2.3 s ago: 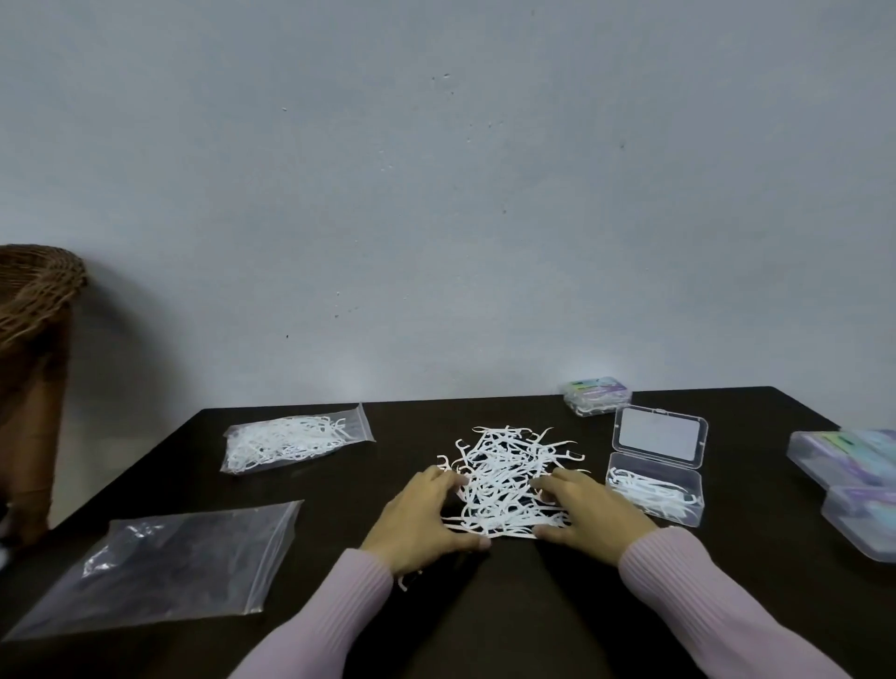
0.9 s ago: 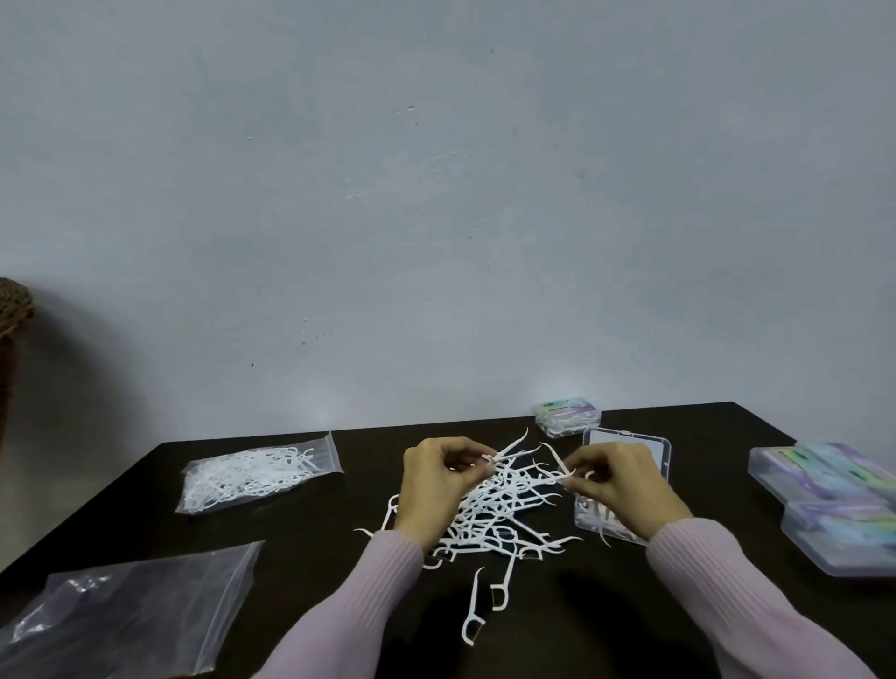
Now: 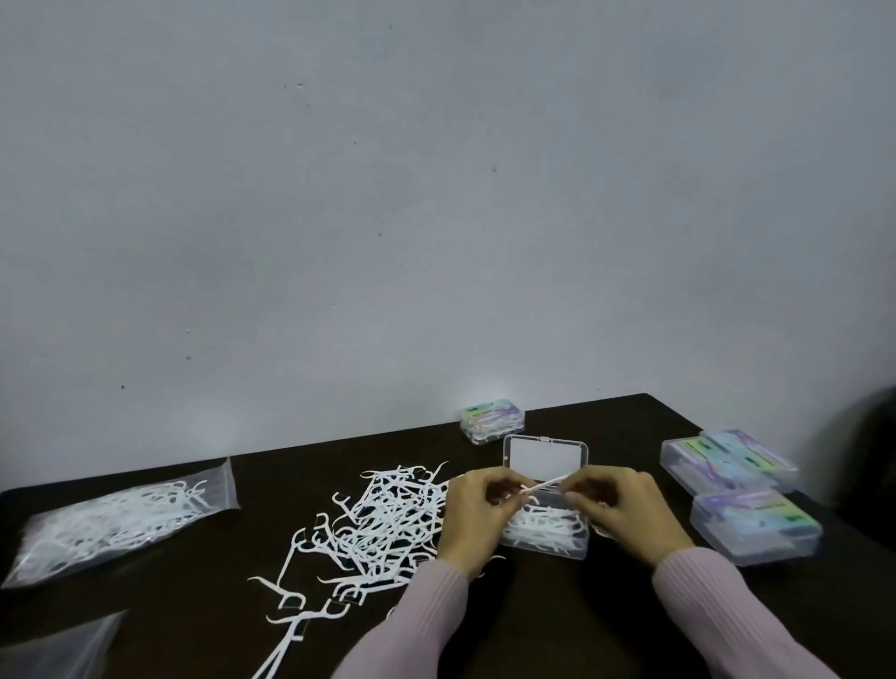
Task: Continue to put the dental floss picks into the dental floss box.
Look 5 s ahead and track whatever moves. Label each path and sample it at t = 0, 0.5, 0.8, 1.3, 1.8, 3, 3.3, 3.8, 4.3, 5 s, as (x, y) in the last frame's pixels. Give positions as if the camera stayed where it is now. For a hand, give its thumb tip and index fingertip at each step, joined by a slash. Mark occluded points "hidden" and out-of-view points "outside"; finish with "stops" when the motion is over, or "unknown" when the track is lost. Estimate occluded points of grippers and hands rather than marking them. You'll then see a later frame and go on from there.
clear hinged floss box: (545, 500) (545, 500) (545, 500) (545, 500) (545, 500) (534, 502) (533, 500) (527, 508) stops
bunch of white floss picks: (543, 486) (547, 521) hidden hidden hidden hidden hidden hidden hidden hidden
white floss pick: hidden (619, 537) (619, 547) (609, 492) (545, 512) hidden hidden hidden hidden hidden
left hand: (531, 496)/(541, 482) (522, 506)/(531, 470) (538, 505)/(556, 485) (524, 473)/(534, 454) (417, 512)/(435, 508) (336, 572)/(342, 542) (311, 639)/(307, 584) (329, 609)/(326, 574) (329, 593)/(334, 570) (341, 557)/(354, 528)
right hand: (564, 497)/(556, 490) (603, 545)/(596, 498) (622, 539)/(625, 528) (614, 511)/(617, 483) (528, 496)/(524, 479) (533, 499)/(539, 495) (489, 514)/(492, 494) (481, 554)/(463, 536) (423, 527)/(392, 505) (380, 519)/(367, 507)

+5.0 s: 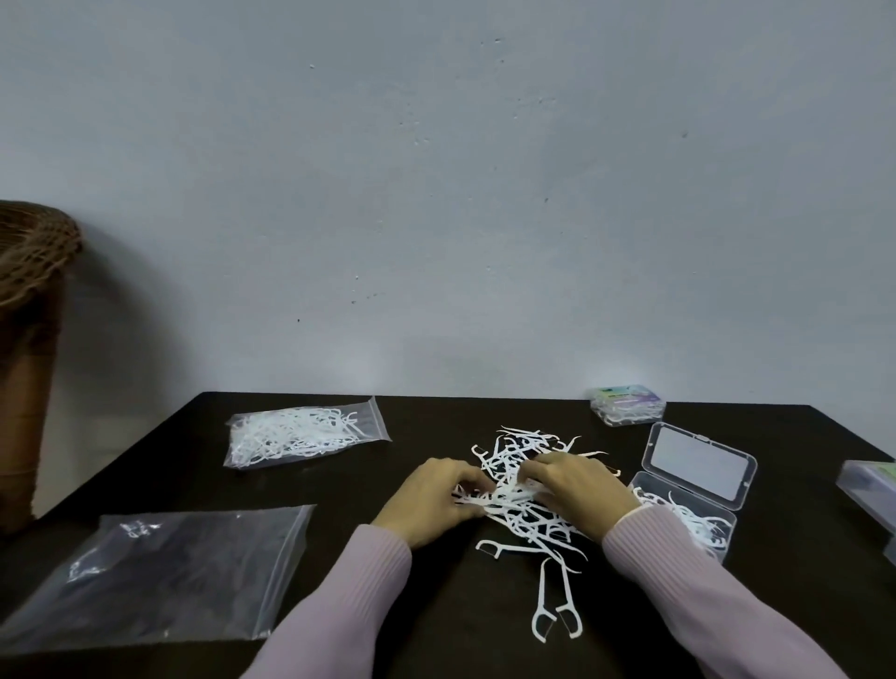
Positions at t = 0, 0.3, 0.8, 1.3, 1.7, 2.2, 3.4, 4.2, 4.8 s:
bunch of white floss picks: (501, 498) (508, 494) (535, 468) (619, 458) (669, 462) (713, 469) (712, 493) (706, 489) (694, 506)
left hand: (488, 502)/(499, 478) (488, 482)/(497, 471) (508, 473)/(513, 452) (569, 481)/(565, 463) (634, 474)/(641, 456) (681, 477)/(685, 464) (700, 496)/(702, 478) (671, 484)/(679, 457) (673, 508)/(665, 502)
right hand: (526, 476)/(510, 462) (548, 517)/(542, 501) (559, 461)/(557, 454) (663, 458)/(665, 441) (714, 469)/(703, 450) (757, 456)/(748, 442) (723, 472)/(715, 464) (731, 478)/(723, 469) (713, 496)/(692, 477)

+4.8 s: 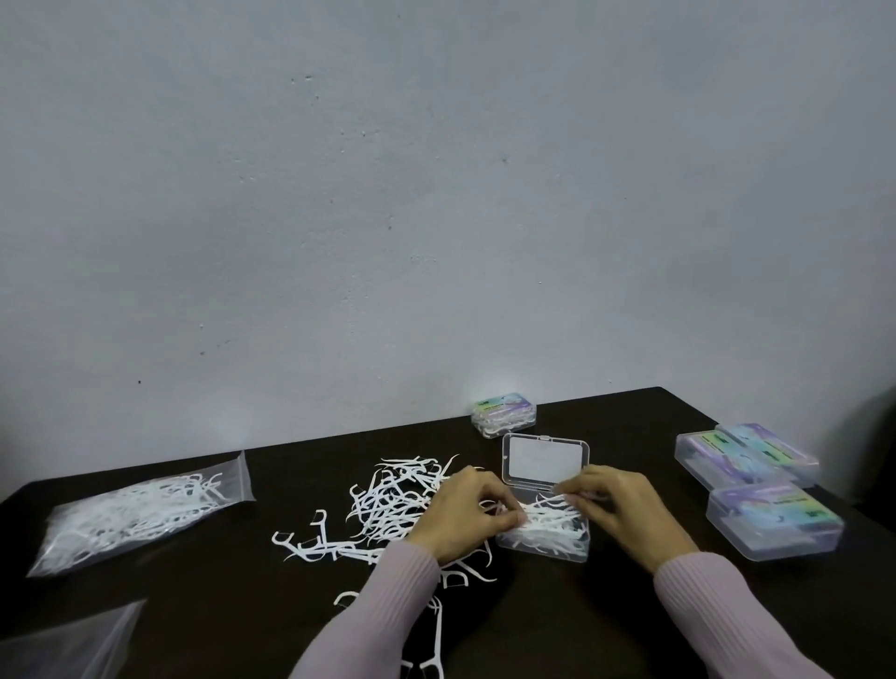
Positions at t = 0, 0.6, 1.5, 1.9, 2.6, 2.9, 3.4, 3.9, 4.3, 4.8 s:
white floss pick: hidden hidden hidden hidden (566, 494) (570, 485) (555, 491) (544, 505) hidden hidden
left hand: (531, 514)/(526, 509) (513, 504)/(516, 480) (539, 505)/(535, 494) (535, 506)/(536, 500) (516, 482)/(524, 480) (544, 483)/(536, 478) (525, 492)/(530, 489) (524, 498)/(530, 495) (529, 523)/(546, 509) (542, 499)/(540, 492)
right hand: (563, 495)/(545, 480) (552, 500)/(536, 488) (565, 516)/(567, 509) (569, 511)/(564, 503) (594, 474)/(596, 465) (589, 471)/(596, 462) (572, 481)/(579, 472) (557, 520)/(558, 512) (558, 565)/(559, 560) (553, 593)/(548, 593)

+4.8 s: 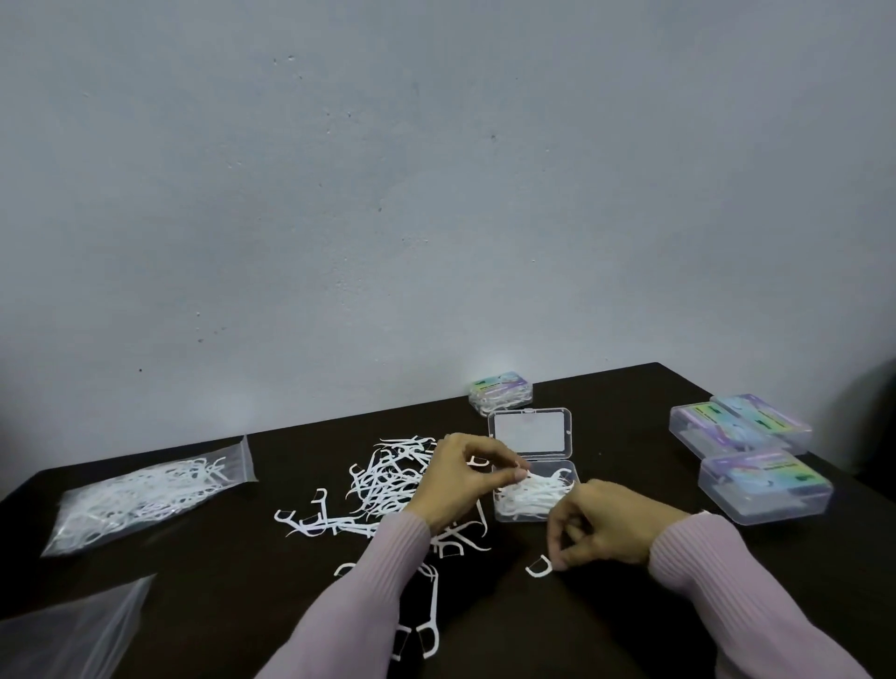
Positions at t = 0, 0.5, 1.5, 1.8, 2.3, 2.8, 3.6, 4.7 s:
white floss pick: (550, 566) (525, 467) (531, 478) hidden hidden hidden hidden hidden
bunch of white floss picks: hidden hidden hidden hidden hidden hidden (399, 541) (391, 524)
left hand: (534, 471)/(532, 464) (518, 460)/(509, 454) (516, 466)/(521, 452) (508, 460)/(510, 454) (489, 468)/(499, 460) (392, 551)/(408, 517) (376, 568)/(380, 505) (366, 518)/(384, 501)
right hand: (546, 560)/(541, 560) (537, 470)/(542, 470) (548, 481)/(548, 479) (551, 480)/(548, 473) (524, 479)/(519, 473) (438, 576)/(412, 546) (419, 550)/(412, 481) (444, 563)/(435, 539)

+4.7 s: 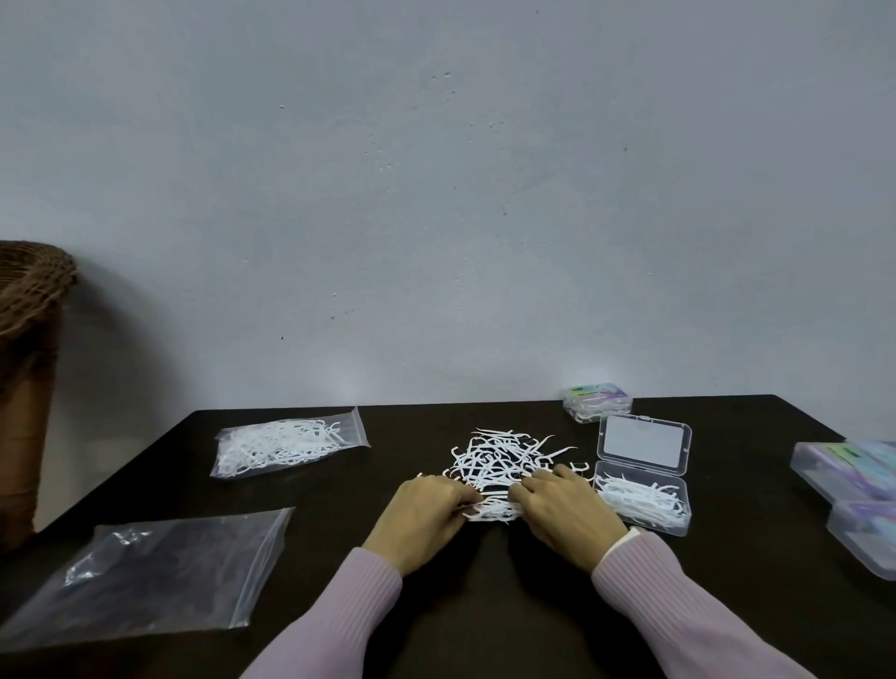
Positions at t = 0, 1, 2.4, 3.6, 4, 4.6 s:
bunch of white floss picks: (493, 505) (590, 432) (657, 481) (642, 489) stops
left hand: (473, 494)/(487, 483) (489, 451)/(493, 447) (639, 459)/(647, 451) (621, 478)/(624, 458) (621, 475)/(626, 448) (616, 466)/(644, 460)
right hand: (538, 552)/(533, 527) (601, 434)/(599, 414) (679, 476)/(676, 468) (662, 482)/(661, 473) stops

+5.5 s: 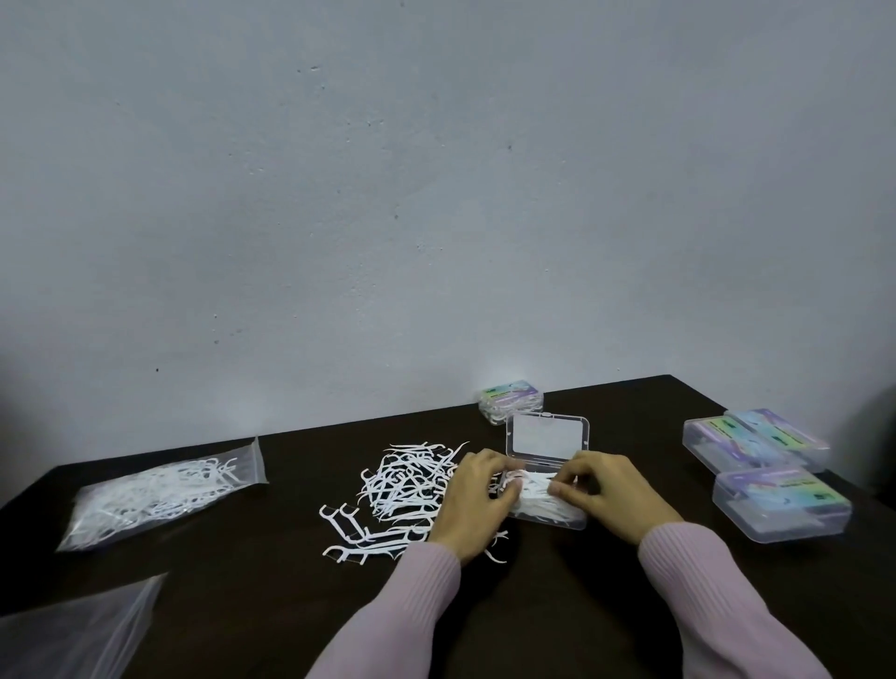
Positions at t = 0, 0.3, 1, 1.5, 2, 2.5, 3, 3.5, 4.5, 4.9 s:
bunch of white floss picks: hidden hidden hidden hidden (407, 521) (413, 530) (414, 531) (408, 517) (437, 443) (477, 425)
left hand: (521, 471)/(527, 456) (518, 468)/(523, 448) (450, 503)/(468, 493) (375, 548)/(383, 502) (381, 531)/(385, 484) (398, 528)/(403, 500) (391, 520)/(405, 501) (381, 506)/(395, 492) (437, 457)/(433, 442) (479, 443)/(476, 431)
right hand: (546, 486)/(546, 486) (552, 487)/(546, 486) (485, 524)/(485, 506) (458, 532)/(460, 488) (426, 532)/(414, 486) (429, 531)/(415, 497) (455, 568)/(450, 548) (443, 535)/(449, 533) (556, 453)/(544, 435) (557, 470)/(545, 452)

